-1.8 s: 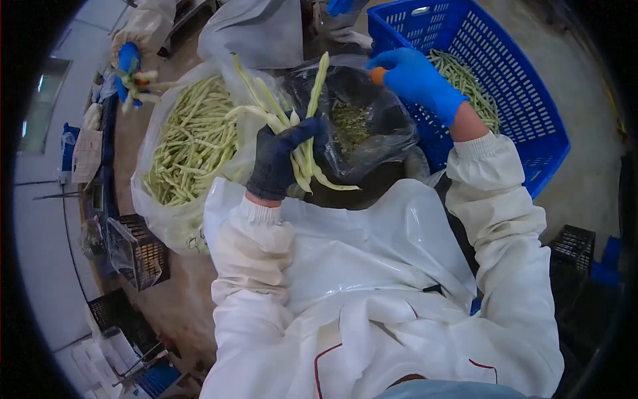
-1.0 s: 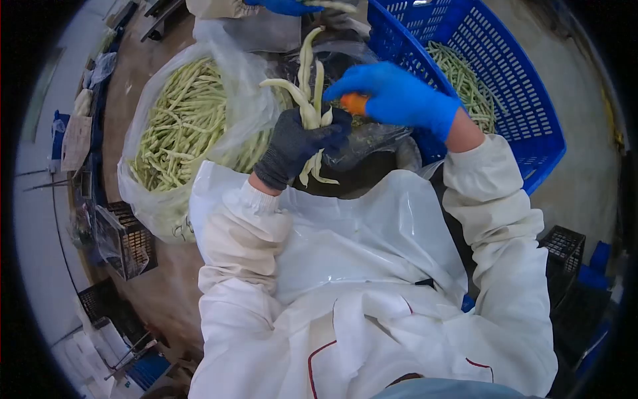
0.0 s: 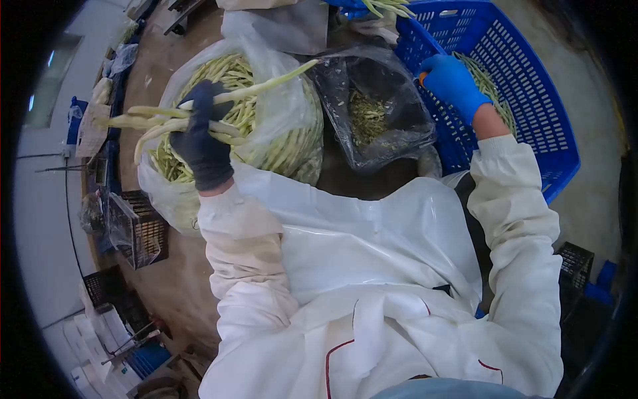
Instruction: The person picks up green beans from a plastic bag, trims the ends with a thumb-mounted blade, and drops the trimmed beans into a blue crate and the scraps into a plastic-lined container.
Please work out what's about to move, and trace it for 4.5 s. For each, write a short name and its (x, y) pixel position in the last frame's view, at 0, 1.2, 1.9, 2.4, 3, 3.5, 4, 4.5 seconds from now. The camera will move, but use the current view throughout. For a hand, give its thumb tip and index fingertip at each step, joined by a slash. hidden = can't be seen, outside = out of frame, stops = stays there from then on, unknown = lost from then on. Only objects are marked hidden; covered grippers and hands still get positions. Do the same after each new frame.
bunch of green beans: (184, 116) (307, 104) (232, 100) (288, 92) (321, 106) (331, 106) (234, 102) (251, 100)
left hand: (206, 96)/(205, 86) (346, 112)/(341, 100) (270, 87)/(271, 77) (325, 99)/(326, 89) (345, 121)/(339, 110) (338, 118)/(330, 106) (256, 85)/(259, 80) (273, 85)/(273, 69)
right hand: (425, 74)/(423, 66) (377, 102)/(364, 99) (368, 101)/(350, 76) (458, 30)/(440, 27) (386, 108)/(380, 103) (380, 105)/(376, 96) (401, 106)/(405, 101) (360, 117)/(348, 108)

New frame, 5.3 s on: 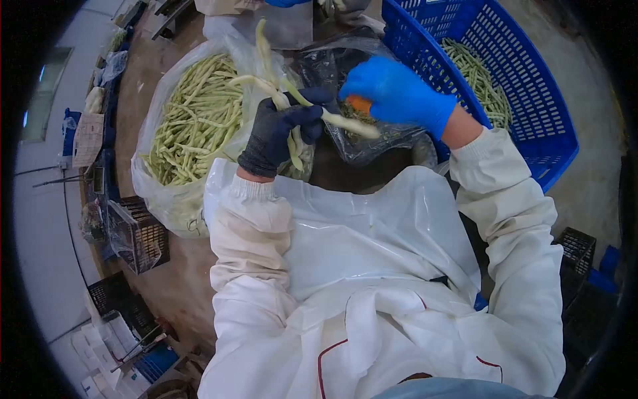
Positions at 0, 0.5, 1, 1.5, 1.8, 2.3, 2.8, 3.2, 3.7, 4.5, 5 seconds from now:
bunch of green beans: (281, 100) (295, 107) (311, 104) (311, 95) (312, 94) (306, 94) (255, 86) (186, 89) (304, 93) (313, 98) (322, 105)
left hand: (316, 112)/(325, 100) (326, 125)/(334, 111) (341, 121)/(340, 113) (322, 108)/(318, 102) (318, 105)/(307, 97) (318, 106)/(309, 97) (268, 80)/(266, 68) (212, 85)/(205, 75) (314, 110)/(307, 94) (328, 119)/(329, 102) (335, 127)/(344, 115)
right hand: (357, 102)/(354, 99) (412, 19)/(408, 14) (333, 98)/(324, 93) (443, 42)/(445, 36) (362, 97)/(346, 102) (362, 83)/(349, 77) (357, 108)/(345, 106) (396, 97)/(395, 93) (354, 87)/(336, 77) (365, 82)/(353, 76) (352, 90)/(337, 83)

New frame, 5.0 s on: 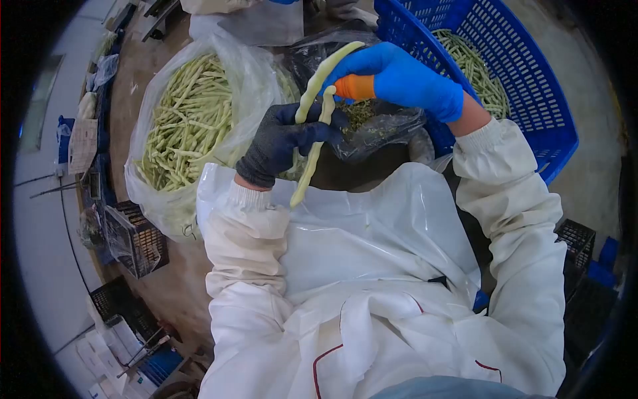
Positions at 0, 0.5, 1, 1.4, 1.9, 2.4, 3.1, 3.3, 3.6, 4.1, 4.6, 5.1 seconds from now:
bunch of green beans: (311, 106) (239, 96) (224, 96) (276, 107) (284, 110) (307, 103) (281, 101) (296, 99) (305, 101) (233, 88) (330, 88) (335, 88)
long pale green bean: hidden hidden hidden hidden hidden hidden (332, 92) (331, 99) (325, 109) (352, 104) (450, 87) (421, 115)
left hand: (326, 128)/(335, 115) (254, 87)/(256, 67) (241, 84)/(236, 74) (288, 98)/(290, 84) (304, 117)/(310, 97) (332, 115)/(325, 107) (310, 104)/(311, 88) (320, 113)/(319, 98) (312, 115)/(311, 102) (259, 94)/(262, 76) (320, 106)/(319, 89) (317, 108)/(318, 91)
right hand: (343, 89)/(326, 82) (377, 78)/(364, 69) (346, 109)/(331, 112) (334, 160)/(329, 152) (412, 38)/(396, 21) (343, 81)/(325, 72) (358, 67)/(345, 55) (355, 73)/(341, 58) (359, 68)/(340, 64) (375, 72)/(355, 73) (472, 29)/(477, 25) (379, 71)/(363, 65)

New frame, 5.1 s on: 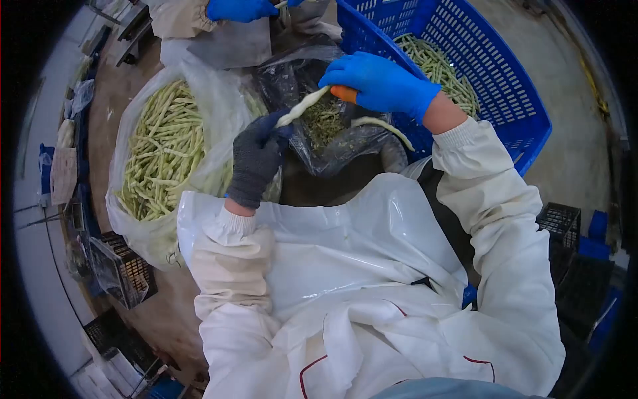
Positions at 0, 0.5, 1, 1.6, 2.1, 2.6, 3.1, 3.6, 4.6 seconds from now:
bunch of green beans: (299, 109) (226, 111) (162, 140) (168, 127) (200, 114) (259, 105) (262, 109) (262, 119) (286, 126)
long pale green bean: (385, 126) (352, 118) (335, 115) (334, 101) (353, 81) (350, 88) (330, 93) (338, 93) (368, 92)
left hand: (284, 130)/(284, 113) (230, 112)/(232, 93) (139, 143)/(151, 111) (158, 131)/(168, 105) (221, 118)/(223, 105) (280, 117)/(283, 109) (277, 114)/(276, 105) (280, 119)/(296, 117) (297, 137)/(308, 122)
right hand: (341, 87)/(325, 83) (322, 138)/(322, 138) (336, 116)/(338, 112) (333, 108)/(337, 105) (333, 76)/(333, 80) (314, 85)/(314, 85) (303, 101)/(300, 90) (304, 101)/(295, 101) (346, 61)/(320, 78)

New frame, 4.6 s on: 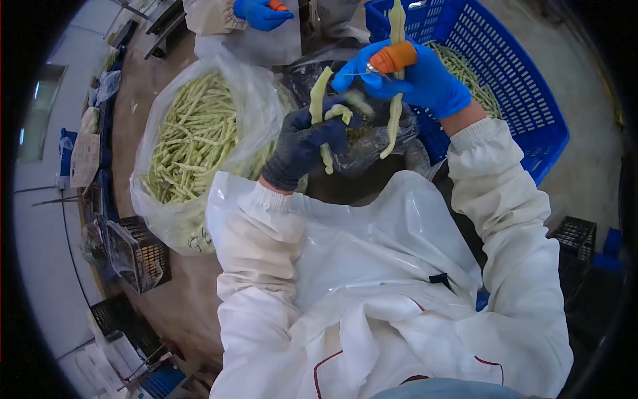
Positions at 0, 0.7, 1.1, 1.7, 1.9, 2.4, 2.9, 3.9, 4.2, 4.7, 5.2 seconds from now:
bunch of green beans: (321, 115) (310, 118) (295, 118) (256, 115) (226, 121) (285, 112) (294, 111) (296, 119) (279, 118) (261, 117) (285, 110)
long pale green bean: (398, 85) (377, 91) (376, 98) (369, 108) (411, 86) (364, 100) (373, 92) (372, 94) (368, 76) (393, 74) (454, 31)
left hand: (331, 125)/(341, 112) (324, 123)/(335, 108) (300, 111)/(319, 94) (247, 102)/(269, 91) (211, 107)/(218, 88) (306, 111)/(310, 93) (303, 100)/(313, 90) (285, 105)/(306, 91) (261, 103)/(286, 84) (251, 101)/(267, 85) (304, 108)/(313, 99)
right hand: (379, 57)/(355, 71) (358, 74)/(344, 88) (355, 109)/(346, 92) (357, 118)/(362, 116) (432, 99)/(411, 101) (326, 112)/(314, 96) (351, 101)/(346, 96) (343, 84)/(332, 87) (359, 84)/(336, 63) (374, 49)/(355, 56) (446, 30)/(454, 26)

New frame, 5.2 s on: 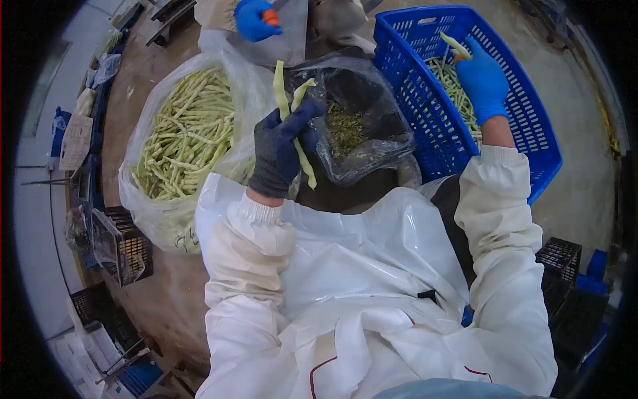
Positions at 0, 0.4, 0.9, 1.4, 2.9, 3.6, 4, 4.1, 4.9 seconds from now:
bunch of green beans: (289, 118) (319, 115) (290, 123) (323, 143) (313, 135) (264, 126) stops
long pale green bean: (466, 55) (367, 107) (380, 103) (378, 111) (350, 118) (302, 123) (293, 128) (292, 136) (294, 124)
left hand: (309, 118)/(319, 110) (336, 126)/(326, 122) (307, 120)/(322, 109) (323, 115)/(348, 141) (328, 116)/(334, 116) (259, 98)/(270, 86) (261, 97)/(267, 87) (277, 100)/(280, 92) (268, 103)/(271, 90)
right hand: (458, 53)/(466, 49) (364, 117)/(346, 97) (357, 106)/(351, 105) (343, 103)/(327, 92) (352, 127)/(337, 109) (363, 130)/(352, 123) (347, 147)/(345, 139) (345, 182)/(338, 176) (328, 157)/(328, 153)

